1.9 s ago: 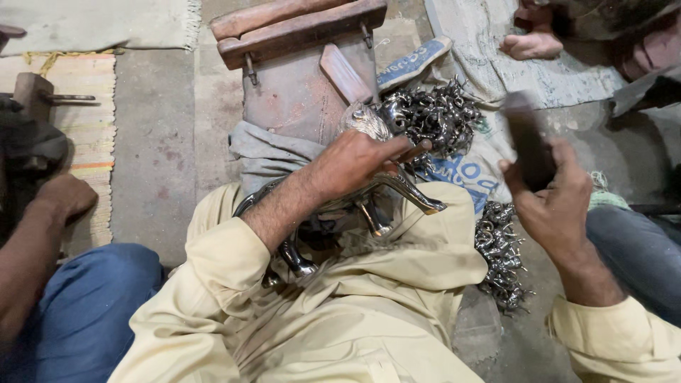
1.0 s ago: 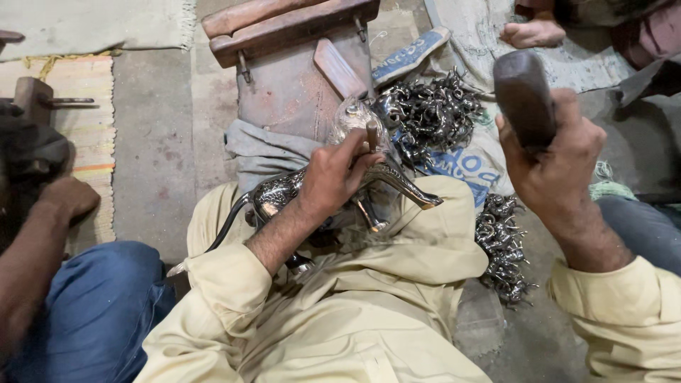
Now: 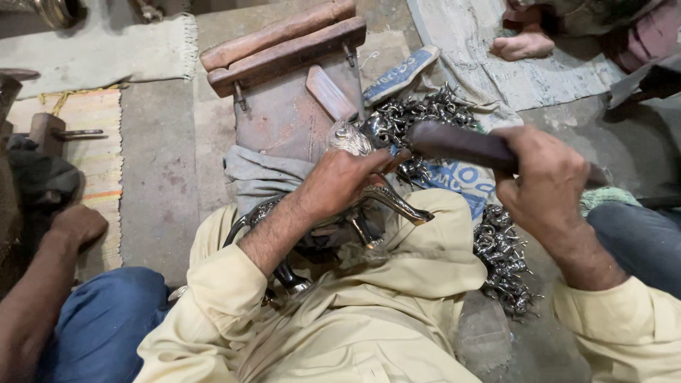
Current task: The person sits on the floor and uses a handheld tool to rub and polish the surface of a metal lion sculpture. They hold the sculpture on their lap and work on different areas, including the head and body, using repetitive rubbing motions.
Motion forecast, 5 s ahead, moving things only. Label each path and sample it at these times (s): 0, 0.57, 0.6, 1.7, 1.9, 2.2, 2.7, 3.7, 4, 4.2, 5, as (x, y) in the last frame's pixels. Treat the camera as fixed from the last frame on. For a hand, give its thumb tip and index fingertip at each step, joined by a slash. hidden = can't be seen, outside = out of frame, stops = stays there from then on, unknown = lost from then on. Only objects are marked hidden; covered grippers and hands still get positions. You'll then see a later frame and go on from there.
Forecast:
dark wooden mallet stick: (500, 153) (500, 141) (490, 156) (497, 110) (503, 108) (517, 122) (504, 141) (495, 192) (509, 171) (495, 198) (501, 125)
small brown chisel: (395, 162) (393, 171) (393, 169) (390, 145) (395, 147) (406, 148) (402, 149) (432, 167) (427, 167) (417, 147) (403, 152)
metal lion sculpture: (322, 204) (322, 209) (322, 208) (338, 193) (335, 195) (335, 193) (335, 189) (347, 201) (348, 201) (354, 197) (338, 195)
left hand: (383, 183)/(388, 160) (381, 184)/(384, 168) (380, 185)/(383, 169) (397, 163)/(387, 141) (395, 168)/(388, 144) (404, 173)/(406, 148) (403, 172)/(405, 150) (409, 185)/(424, 163) (412, 185)/(422, 161) (411, 172)/(414, 149) (405, 172)/(401, 151)
right hand: (498, 159)/(498, 139) (496, 163)/(487, 136) (494, 169)/(484, 142) (486, 129)/(471, 88) (505, 124)/(490, 89) (500, 143)/(513, 119) (495, 167)/(506, 151) (496, 209)/(501, 183) (496, 195)/(509, 178) (490, 210)/(490, 178) (503, 139)/(488, 104)

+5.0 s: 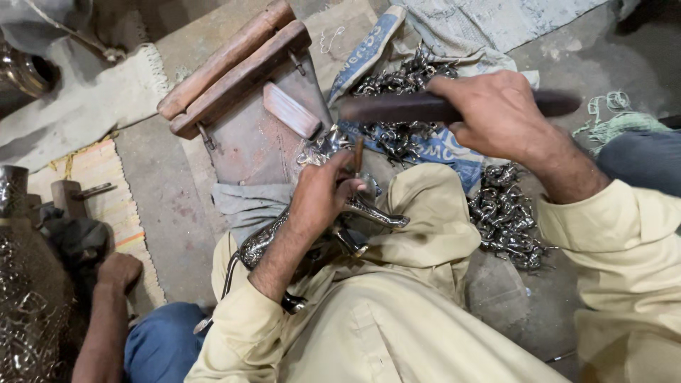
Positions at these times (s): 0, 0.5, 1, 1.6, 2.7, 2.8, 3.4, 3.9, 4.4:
dark wooden mallet stick: (455, 106) (472, 180) (468, 180) (440, 137) (465, 188) (458, 199) (480, 188) (464, 160) (462, 136)
small brown chisel: (358, 160) (389, 165) (399, 166) (349, 151) (396, 154) (406, 165) (408, 175) (370, 147) (379, 154)
metal lion sculpture: (301, 220) (315, 216) (318, 212) (309, 207) (325, 213) (326, 212) (323, 212) (321, 197) (308, 211)
left hand: (363, 180)/(355, 159) (380, 190)/(383, 162) (381, 191)/(394, 168) (365, 174)/(345, 157) (384, 185)/(388, 162) (389, 194)/(400, 165) (387, 197)/(408, 171) (378, 170)/(365, 150) (378, 185)/(376, 158)
right hand: (461, 121)/(436, 86) (469, 200)/(466, 165) (467, 195)/(470, 169) (434, 151)/(438, 126) (453, 212)/(454, 187) (445, 218)/(447, 198) (475, 205)/(484, 188) (447, 183)/(458, 154) (472, 152)/(452, 123)

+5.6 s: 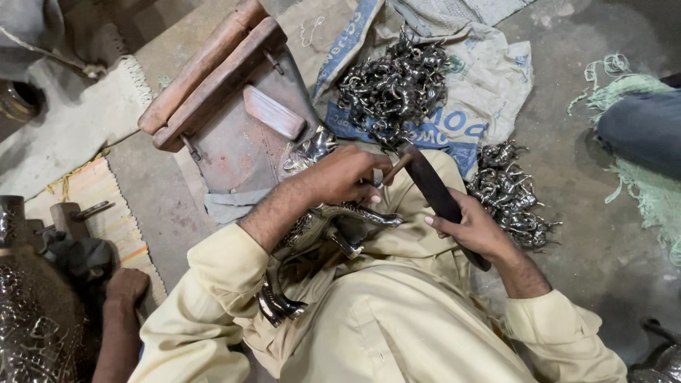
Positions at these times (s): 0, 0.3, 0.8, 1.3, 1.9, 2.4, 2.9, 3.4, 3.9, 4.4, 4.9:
dark wooden mallet stick: (443, 204) (472, 184) (461, 191) (451, 154) (457, 204) (472, 194) (463, 211) (459, 207) (462, 185) (447, 203) (456, 179)
small brown chisel: (393, 171) (399, 179) (398, 174) (387, 158) (402, 185) (406, 180) (406, 187) (396, 159) (406, 174) (389, 160) (393, 168)
left hand: (380, 204)/(390, 173) (376, 206)/(388, 183) (378, 203)/(390, 178) (377, 189)/(377, 163) (381, 205)/(393, 185) (387, 206)/(395, 182) (385, 211)/(392, 192) (388, 193)/(390, 166) (387, 199)/(394, 178) (371, 186)/(381, 161) (373, 198)/(386, 170)
right hand: (427, 223)/(428, 202) (451, 203)/(460, 185) (457, 209)/(464, 187) (456, 174)/(458, 146) (459, 223)/(465, 199) (456, 213)/(477, 187) (469, 230)/(474, 211) (442, 225)/(447, 209) (465, 206)/(469, 185) (436, 226)/(440, 210) (453, 201)/(463, 175)

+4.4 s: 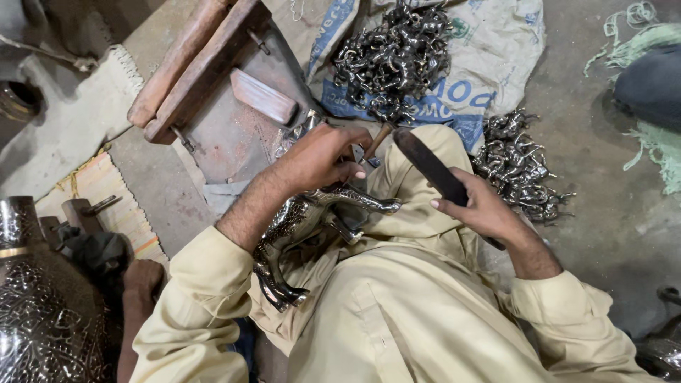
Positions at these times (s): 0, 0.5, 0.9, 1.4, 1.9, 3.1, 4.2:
dark wooden mallet stick: (444, 183) (452, 157) (458, 147) (430, 89) (452, 91) (459, 118) (417, 241)
small brown chisel: (376, 144) (382, 152) (375, 150) (348, 132) (366, 144) (379, 149) (156, 240)
metal lion sculpture: (304, 206) (304, 209) (305, 211) (300, 206) (303, 210) (306, 210) (269, 229)
left hand: (359, 172)/(368, 145) (362, 184)/(375, 155) (358, 175)/(368, 147) (350, 164)/(338, 136) (360, 174)/(360, 150) (368, 177)/(369, 151) (189, 246)/(175, 238)
right hand: (432, 208)/(436, 190) (449, 181)/(459, 152) (451, 169)/(461, 141) (437, 121)/(440, 87) (449, 132)/(457, 96) (456, 151)/(468, 123) (419, 218)/(418, 204)

